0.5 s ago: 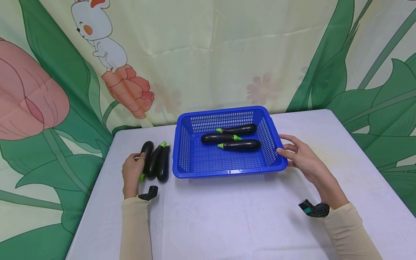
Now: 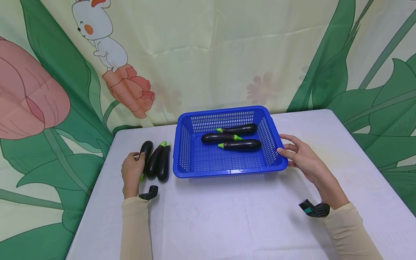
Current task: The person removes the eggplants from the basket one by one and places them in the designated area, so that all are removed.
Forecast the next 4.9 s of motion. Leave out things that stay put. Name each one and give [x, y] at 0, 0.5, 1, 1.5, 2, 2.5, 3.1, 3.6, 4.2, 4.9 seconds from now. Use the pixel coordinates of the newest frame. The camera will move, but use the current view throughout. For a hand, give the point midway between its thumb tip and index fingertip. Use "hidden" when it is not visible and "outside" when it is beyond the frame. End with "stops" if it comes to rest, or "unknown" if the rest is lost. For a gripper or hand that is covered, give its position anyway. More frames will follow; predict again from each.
left hand: [140, 154] [138, 151] [144, 143] [167, 139] [191, 141] [219, 145] [245, 143] [259, 143] [259, 145] [255, 148]

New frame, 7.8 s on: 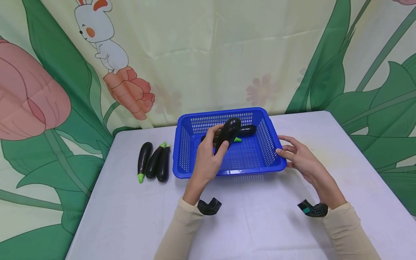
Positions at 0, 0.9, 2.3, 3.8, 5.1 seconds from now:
dark purple eggplant: [227, 134] [188, 139] [137, 149] [136, 159] [137, 159]
left hand: [228, 134] [185, 131] [131, 140] [128, 155] [128, 157]

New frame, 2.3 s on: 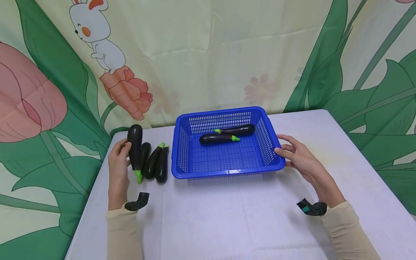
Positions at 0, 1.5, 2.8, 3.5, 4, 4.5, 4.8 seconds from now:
dark purple eggplant: [135, 150] [134, 159] stops
left hand: [129, 140] [127, 155] [126, 157] [137, 146] [165, 138] [192, 137] [204, 136]

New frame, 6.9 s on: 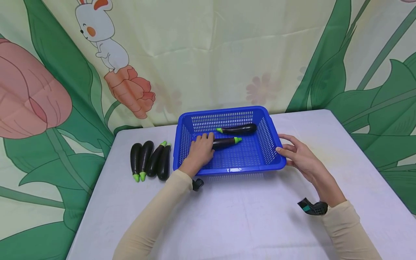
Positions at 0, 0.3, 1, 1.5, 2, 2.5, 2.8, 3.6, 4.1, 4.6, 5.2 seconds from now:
dark purple eggplant: [220, 144] [220, 144] [220, 148] [222, 142] [220, 132] [202, 123] [187, 124] [144, 131] [124, 139] [119, 150] [124, 159]
left hand: [216, 144] [216, 145] [216, 145] [216, 144] [215, 138] [197, 133] [182, 136] [141, 141] [121, 149] [113, 159] [118, 166]

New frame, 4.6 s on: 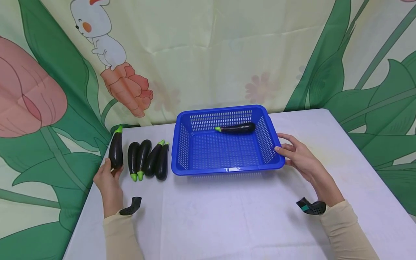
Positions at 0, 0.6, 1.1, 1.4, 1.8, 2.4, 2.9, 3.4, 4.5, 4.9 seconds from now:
dark purple eggplant: [116, 149] [122, 159] [123, 162] stops
left hand: [110, 159] [115, 166] [114, 168] [114, 169] [113, 169] [111, 168] [131, 150] [155, 134] [223, 120] [241, 120]

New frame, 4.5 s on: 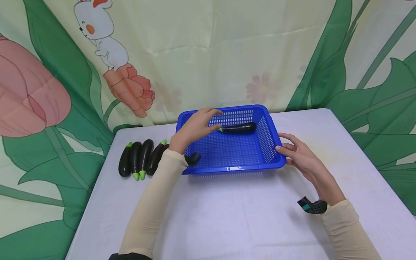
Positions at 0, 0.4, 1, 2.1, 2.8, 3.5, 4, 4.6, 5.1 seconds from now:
dark purple eggplant: [239, 129] [239, 129] [241, 127] [242, 132] [238, 134] [231, 129] [214, 125] [197, 123] [178, 127]
left hand: [224, 120] [242, 120] [250, 125] [250, 131] [245, 133] [241, 128] [224, 123] [204, 114] [179, 116]

